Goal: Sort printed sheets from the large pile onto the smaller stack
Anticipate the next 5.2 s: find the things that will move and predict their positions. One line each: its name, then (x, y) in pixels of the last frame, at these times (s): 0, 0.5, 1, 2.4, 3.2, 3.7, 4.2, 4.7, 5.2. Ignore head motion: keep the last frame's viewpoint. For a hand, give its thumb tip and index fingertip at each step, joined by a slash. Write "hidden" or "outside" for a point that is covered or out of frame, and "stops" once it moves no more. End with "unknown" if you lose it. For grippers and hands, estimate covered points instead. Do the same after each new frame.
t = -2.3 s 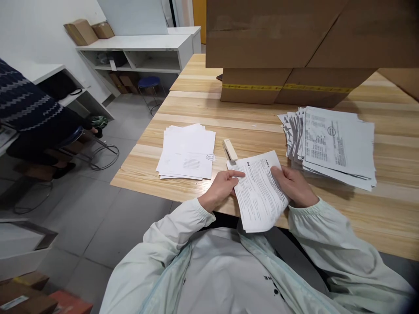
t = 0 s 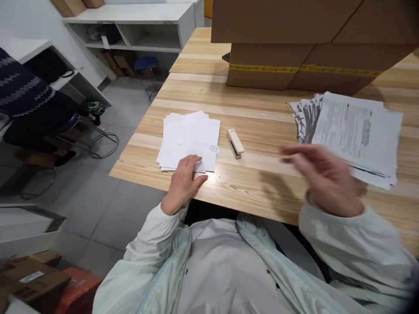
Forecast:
white sheets with text block and oval stamp: (192, 144) (191, 144) (187, 138) (192, 143) (219, 158) (248, 185) (237, 165) (242, 162) (244, 199)
left hand: (204, 174)/(202, 159) (210, 171)/(203, 161) (177, 153)/(171, 139) (196, 160)/(198, 159) (187, 190)/(185, 173) (196, 168)/(205, 162) (189, 166)/(199, 162) (208, 174)/(220, 169) (245, 182)/(235, 177)
right hand: (278, 162)/(260, 158) (215, 159)/(213, 155) (217, 160)/(220, 153) (214, 156)/(214, 148) (225, 168)/(226, 163) unknown

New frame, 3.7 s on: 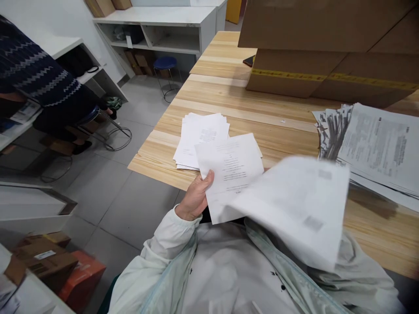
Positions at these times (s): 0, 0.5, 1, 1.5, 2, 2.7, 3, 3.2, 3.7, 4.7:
white sheets with text block and oval stamp: (268, 192) (257, 170) (266, 168) (264, 204) (260, 201) (286, 174) (284, 178) (301, 173) (293, 213) (286, 195)
left hand: (216, 168)/(223, 164) (209, 166)/(217, 163) (234, 177)/(243, 173) (271, 188)/(259, 182) (259, 158)/(250, 158) (270, 181)/(254, 173) (279, 183)/(259, 173) (282, 177)/(268, 171) (270, 202)/(266, 179) (263, 187)/(268, 178)

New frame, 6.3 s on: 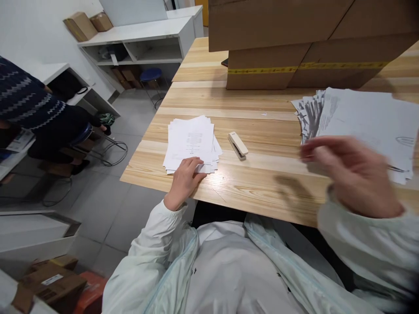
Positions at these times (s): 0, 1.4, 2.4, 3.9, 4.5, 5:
white sheets with centered text column: (192, 142) (190, 141) (192, 144) (251, 171) (237, 161) (259, 181)
left hand: (203, 172)/(203, 164) (180, 158)/(178, 154) (197, 170)/(201, 169) (196, 165)/(207, 158) (212, 173)/(227, 163) (246, 181)/(240, 175)

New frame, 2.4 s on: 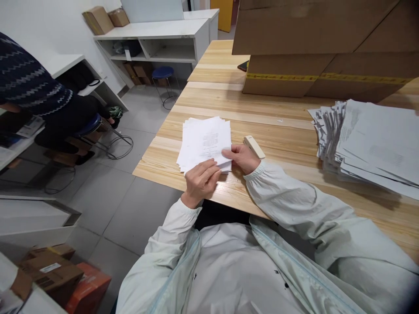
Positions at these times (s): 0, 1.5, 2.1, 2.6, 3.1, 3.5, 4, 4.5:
white sheets with centered text column: (209, 144) (268, 176) (259, 164) (281, 186) (293, 177) (289, 178) (300, 209) (292, 187)
left hand: (214, 170)/(218, 169) (212, 165)/(223, 159) (241, 174)/(252, 165) (271, 186)/(263, 179) (290, 179)/(278, 176) (285, 176)/(270, 171) (283, 198)/(283, 193) (275, 189)/(279, 177)
right hand: (218, 148)/(222, 153) (311, 151)/(287, 162) (278, 176)/(288, 150) (289, 186)/(286, 181) (281, 183)/(284, 177) (281, 183)/(281, 180) (309, 187)/(310, 202) (325, 175)/(329, 172)

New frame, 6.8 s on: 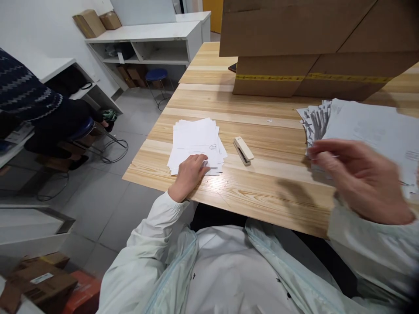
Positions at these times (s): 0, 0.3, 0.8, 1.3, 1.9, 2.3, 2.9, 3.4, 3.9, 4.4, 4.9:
white sheets with small text and oval stamp: (196, 143) (195, 144) (193, 142) (193, 142) (193, 141) (193, 140) (194, 143) (216, 149) (234, 186) (235, 187) (241, 184)
left hand: (206, 166)/(207, 162) (201, 159)/(203, 163) (198, 164)/(202, 165) (195, 161)/(197, 163) (198, 160)/(199, 153) (203, 164)/(203, 158) (206, 169)/(209, 168) (163, 157)/(170, 149) (193, 179)/(217, 172) (202, 177)/(204, 180) (213, 183)/(213, 183)
right hand: (337, 160)/(324, 147) (225, 154)/(224, 156) (213, 152)/(212, 149) (213, 152)/(212, 147) (208, 158)/(206, 155) (208, 150)/(206, 151) (212, 140)/(212, 155) (232, 167)/(231, 163) (252, 197)/(250, 191) (254, 193)/(250, 191) (266, 182)/(259, 175)

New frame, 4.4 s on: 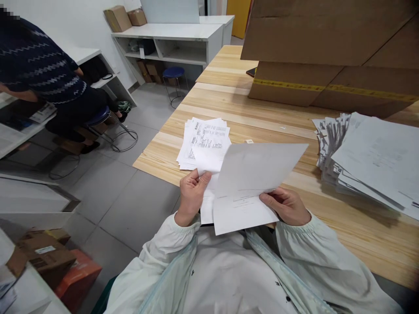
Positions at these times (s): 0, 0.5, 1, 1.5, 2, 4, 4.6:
white sheets with small text and oval stamp: (244, 185) (250, 182) (256, 184) (264, 202) (309, 221) (286, 199) (288, 209)
left hand: (211, 172)/(212, 176) (222, 178)/(221, 180) (216, 178)/(222, 170) (225, 199)/(234, 189) (315, 241)/(295, 217) (265, 190)/(274, 183) (263, 185)/(271, 179)
right hand: (260, 195)/(255, 192) (274, 186)/(266, 179) (278, 201)/(268, 194) (287, 217)/(279, 212) (322, 220)/(326, 212) (299, 179)/(306, 194) (242, 136)/(236, 134)

